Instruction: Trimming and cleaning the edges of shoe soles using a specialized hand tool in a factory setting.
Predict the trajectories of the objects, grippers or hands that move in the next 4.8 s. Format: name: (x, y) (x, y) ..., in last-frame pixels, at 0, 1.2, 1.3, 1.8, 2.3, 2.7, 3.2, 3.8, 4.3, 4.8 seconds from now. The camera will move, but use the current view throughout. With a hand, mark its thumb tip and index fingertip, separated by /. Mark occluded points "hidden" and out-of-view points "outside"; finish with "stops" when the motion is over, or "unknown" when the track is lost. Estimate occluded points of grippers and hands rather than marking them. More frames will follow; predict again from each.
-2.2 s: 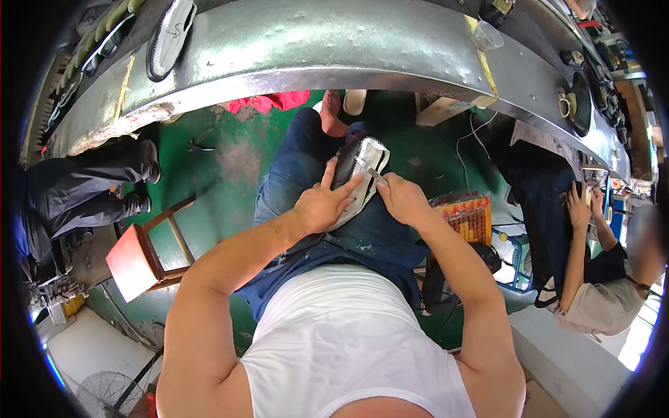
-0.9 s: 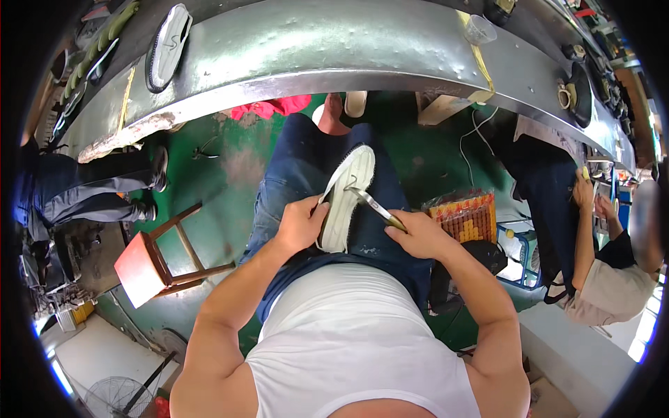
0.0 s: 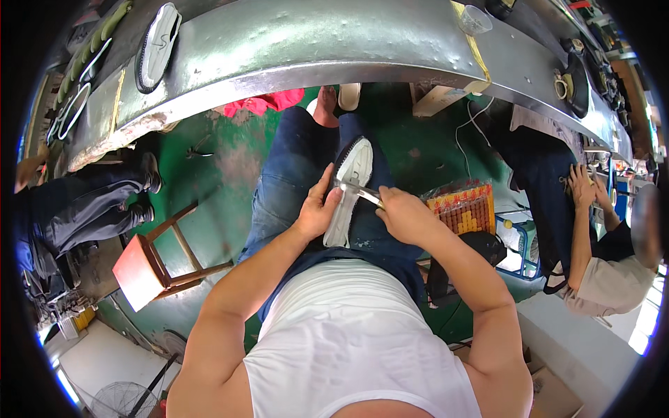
metal lasting pliers: (364, 193) (364, 168) (363, 166) (353, 230) (364, 236) (361, 216) (514, 52) (514, 63) (517, 74) (516, 49)
black shoe with white sole: (348, 191) (347, 190) (350, 192) (347, 192) (353, 195) (350, 189) outside outside stops
left hand: (339, 191)/(329, 166) (343, 196)/(335, 162) (343, 195)/(326, 164) (350, 194)/(347, 175) (340, 222)/(330, 192) (337, 222)/(324, 183) outside outside outside (245, 16)/(283, 15)
right hand: (379, 206)/(382, 201) (370, 183)/(382, 193) (370, 184)/(380, 190) (372, 241)/(375, 231) (378, 247)/(387, 243) (370, 230)/(385, 226) (516, 63)/(526, 64) (515, 73)/(528, 73) (518, 82)/(531, 80) (516, 64)/(531, 61)

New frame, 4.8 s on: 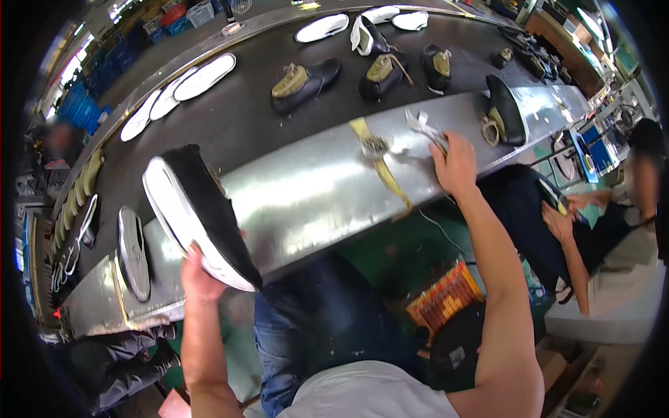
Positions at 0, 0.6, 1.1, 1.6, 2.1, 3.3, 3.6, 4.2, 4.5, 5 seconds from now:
metal lasting pliers: (428, 131) (343, 295) (368, 313) (328, 360) (327, 348) (317, 328) (307, 322) (351, 325) (363, 325) (371, 328)
black shoe with white sole: (201, 217) (327, 349) (313, 348) (302, 359) (306, 354) (305, 345) (304, 345) (326, 332) (336, 329) (339, 330)
left hand: (186, 247)/(214, 221) (328, 334)/(326, 317) (304, 326)/(290, 295) (282, 341)/(275, 319) (289, 335)/(280, 311) (282, 321)/(277, 306) (287, 329)/(273, 307) (266, 326)/(268, 323) (335, 343)/(314, 326) (341, 355)/(318, 326)
right hand: (433, 147)/(446, 132) (350, 324)/(350, 304) (373, 339)/(371, 330) (336, 371)/(327, 372) (337, 361)/(333, 359) (336, 344)/(339, 334) (316, 336)/(327, 328) (341, 341)/(332, 331) (351, 341)/(347, 332) (383, 343)/(384, 333)

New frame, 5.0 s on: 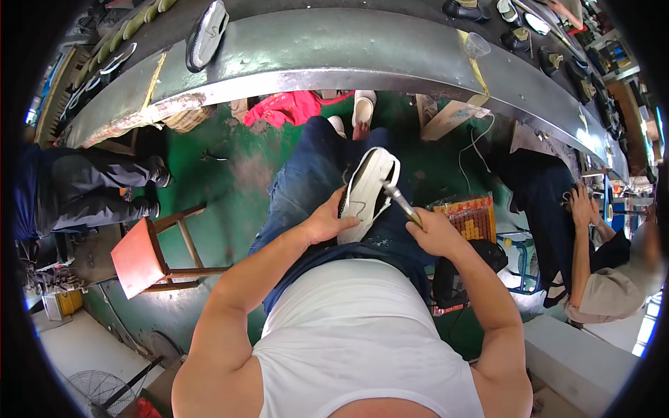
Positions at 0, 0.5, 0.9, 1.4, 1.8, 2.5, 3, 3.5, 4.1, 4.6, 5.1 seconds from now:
metal lasting pliers: (402, 204) (378, 203) (370, 205) (382, 187) (378, 173) (415, 192) (385, 208) (378, 189) (382, 207) (392, 177) (382, 230)
black shoe with white sole: (368, 194) (365, 191) (365, 188) (362, 182) (363, 183) (353, 166) (357, 184) (363, 191) (361, 181) (362, 189) (366, 194)
left hand: (358, 222)/(346, 185) (342, 193)/(355, 183) (329, 177)/(347, 181) (352, 195)/(353, 171) (356, 208)/(361, 179) (329, 189)/(314, 142) (340, 192)/(340, 186) (339, 177)/(346, 172) (358, 178)/(356, 172) (367, 185)/(353, 177) (367, 198)/(356, 175)
right hand: (408, 223)/(411, 217) (410, 215)/(408, 206) (394, 218)/(396, 214) (395, 206)/(402, 203) (384, 188)/(397, 190) (412, 207)/(409, 209) (395, 232)/(398, 229) (393, 208)/(405, 208) (380, 220)/(379, 230) (396, 195)/(406, 201) (396, 249)/(404, 244)

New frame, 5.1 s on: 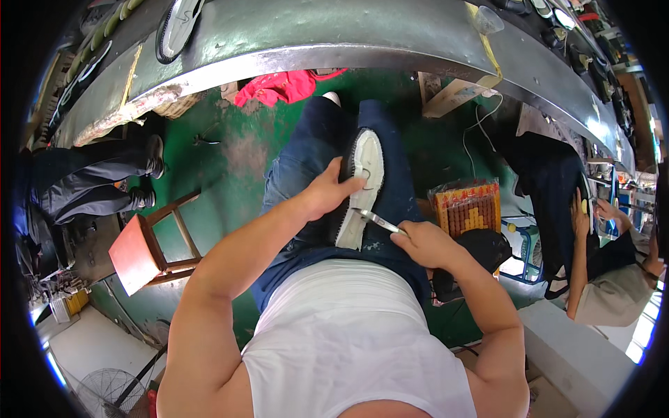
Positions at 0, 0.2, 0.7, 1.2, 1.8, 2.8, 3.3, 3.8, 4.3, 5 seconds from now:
metal lasting pliers: (379, 220) (378, 226) (396, 213) (407, 165) (396, 164) (370, 184) (361, 182) (364, 175) (355, 165) (392, 147)
black shoe with white sole: (359, 189) (361, 188) (364, 191) (350, 183) outside outside stops
black shoe with white sole: (179, 25) (179, 25) (179, 25) (179, 25) (179, 25) (325, 181) (334, 185) (336, 181) (330, 182) (351, 182)
left hand: (362, 187)/(351, 159) (357, 201)/(341, 162) (355, 219)/(331, 178) (338, 205)/(329, 174) outside (325, 149)/(322, 120) (322, 143)/(320, 123) (328, 140)/(330, 120) (326, 147)/(326, 126) (336, 186)/(331, 152)
right hand: (395, 241)/(403, 234) (390, 245)/(402, 240) (406, 227)/(416, 238) (413, 177)/(402, 187) (402, 172)/(392, 185) (376, 216)/(375, 207) (357, 204)/(352, 205) (365, 195)/(360, 198) (362, 190)/(365, 181) (366, 187)/(391, 172)

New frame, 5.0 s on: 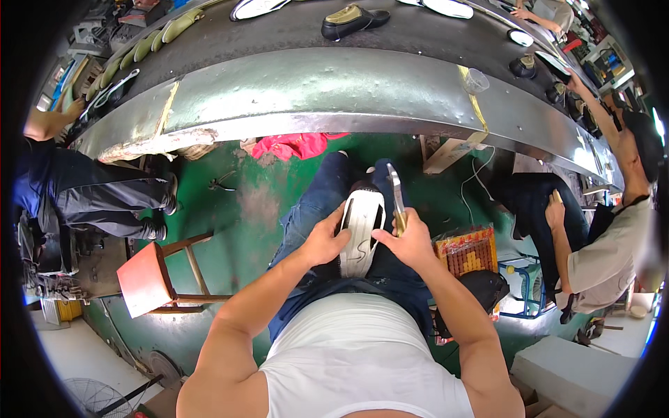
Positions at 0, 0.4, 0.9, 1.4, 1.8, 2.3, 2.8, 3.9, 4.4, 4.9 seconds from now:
metal lasting pliers: (397, 199) (418, 217) (377, 248) (374, 227) (396, 217) (376, 235) (419, 227) (385, 226) (384, 240) (395, 206)
black shoe with white sole: (361, 230) (375, 230) (368, 232) (368, 225) (366, 226) (364, 223) (353, 195) (367, 233) (364, 231) (370, 234)
left hand: (348, 233)/(344, 203) (354, 257)/(352, 217) (336, 216)/(361, 222) (348, 221)/(347, 209) (360, 233)/(362, 206) (356, 251)/(340, 215) (369, 168)/(358, 151) (355, 211)/(366, 214) (367, 216)/(361, 209) (379, 220)/(365, 210)
right hand: (375, 233)/(396, 221) (414, 240)/(423, 231) (394, 263)/(401, 256) (394, 239)/(398, 224) (400, 236)/(407, 235) (381, 248)/(390, 247) (413, 244)/(411, 244) (401, 240)/(410, 241) (386, 255)/(385, 263) (405, 222)/(407, 233)

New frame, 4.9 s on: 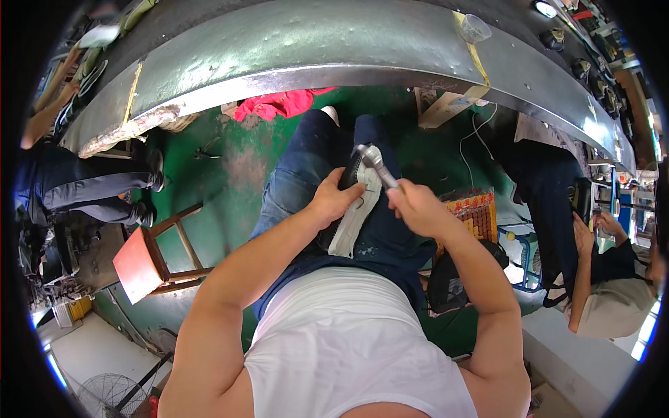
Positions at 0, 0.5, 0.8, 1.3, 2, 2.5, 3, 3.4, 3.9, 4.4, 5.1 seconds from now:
metal lasting pliers: (380, 170) (363, 226) (371, 232) (373, 247) (402, 141) (425, 52) (428, 69) (426, 66) (425, 49) (401, 148) (357, 183)
black shoe with white sole: (354, 201) (352, 200) (355, 199) (361, 195) (347, 194) outside outside stops
black shoe with white sole: hidden hidden hidden hidden hidden outside outside outside (235, 36) (262, 91) (329, 196)
black shoe with white sole: hidden hidden hidden hidden hidden outside outside outside (199, 19) (187, 44) (187, 44)
left hand: (364, 185)/(350, 173) (364, 188)/(351, 177) (362, 194)/(346, 172) (357, 217)/(335, 181) (332, 215)/(330, 188) outside outside outside (212, 69)/(193, 34) (267, 39)/(264, 27) (319, 163)/(320, 139)
right hand: (391, 190)/(395, 201) (379, 245)/(386, 228) (387, 249)/(396, 245) (386, 258)/(400, 251) (411, 162)/(415, 171) (432, 66)/(447, 51) (436, 81)/(454, 63) (435, 78)/(453, 60) (432, 64)/(448, 50) (394, 181)/(389, 173) (361, 211)/(356, 208)

